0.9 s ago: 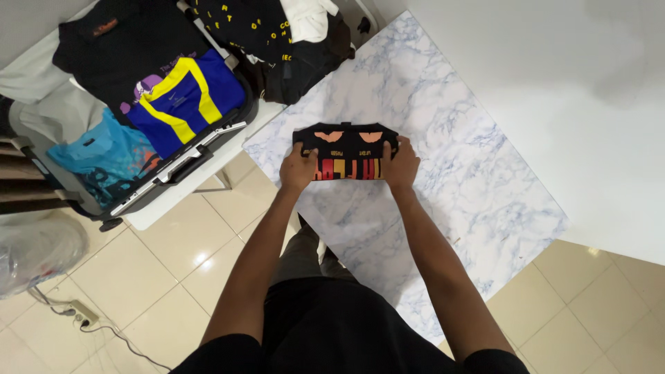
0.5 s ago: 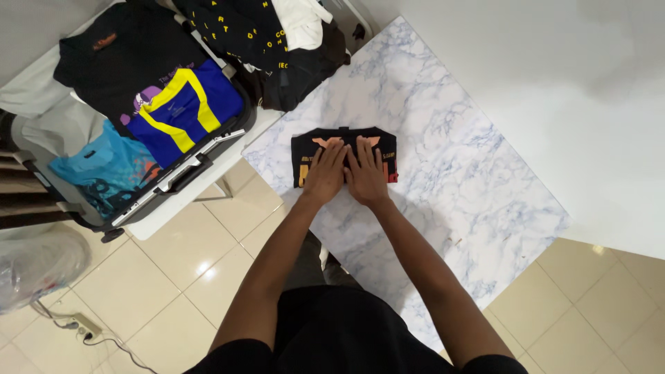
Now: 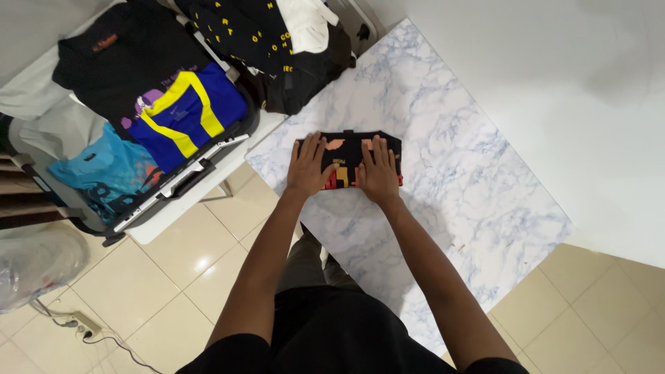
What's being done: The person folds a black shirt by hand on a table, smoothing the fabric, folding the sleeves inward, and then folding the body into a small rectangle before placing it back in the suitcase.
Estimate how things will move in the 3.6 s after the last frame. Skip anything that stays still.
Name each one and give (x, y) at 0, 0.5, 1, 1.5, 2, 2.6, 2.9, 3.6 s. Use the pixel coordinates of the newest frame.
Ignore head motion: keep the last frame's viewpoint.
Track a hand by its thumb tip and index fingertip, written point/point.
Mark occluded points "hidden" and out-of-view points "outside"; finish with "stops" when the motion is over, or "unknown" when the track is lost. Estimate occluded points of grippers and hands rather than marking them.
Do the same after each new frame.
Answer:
folded black printed shirt: (346, 160) (349, 164) (327, 162) (347, 179) (349, 186) (330, 190) (320, 184) (197, 110)
left hand: (337, 164)/(322, 136) (333, 165)/(316, 154) (280, 145)/(289, 137) (344, 207)/(323, 171) (331, 221)/(326, 185) (311, 218)/(312, 195) (298, 208)/(300, 187) (177, 138)/(169, 113)
right hand: (361, 163)/(364, 139) (348, 187)/(347, 158) (337, 185)/(335, 168) (367, 172)/(362, 171) (380, 205)/(383, 195) (365, 203)/(356, 181) (354, 194)/(341, 173) (248, 106)/(231, 84)

